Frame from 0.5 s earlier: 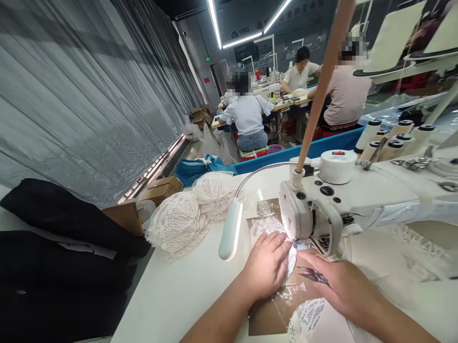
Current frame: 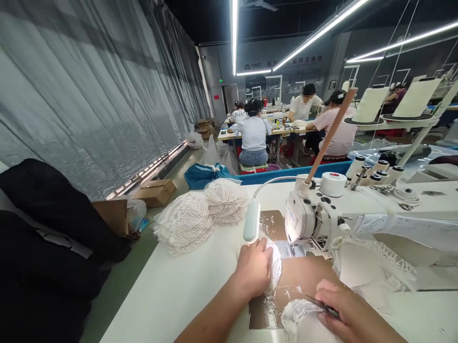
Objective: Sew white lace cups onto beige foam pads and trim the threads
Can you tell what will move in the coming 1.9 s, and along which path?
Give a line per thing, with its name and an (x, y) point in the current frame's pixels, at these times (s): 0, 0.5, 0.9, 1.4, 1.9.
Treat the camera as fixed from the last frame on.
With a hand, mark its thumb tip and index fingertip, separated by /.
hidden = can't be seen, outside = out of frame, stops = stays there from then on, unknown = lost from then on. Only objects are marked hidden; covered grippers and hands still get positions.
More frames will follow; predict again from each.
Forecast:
white lace bra cup: (270, 262) (191, 313) (171, 218) (176, 222) (184, 214)
white lace bra cup: (304, 324) (249, 244) (217, 198) (222, 196) (222, 196)
metal thread snips: (323, 306) (265, 249) (229, 214) (252, 244) (357, 305)
left hand: (270, 265)/(273, 258) (192, 295)/(189, 297) (187, 220)/(188, 201) (197, 230)/(189, 203) (230, 258)/(233, 242)

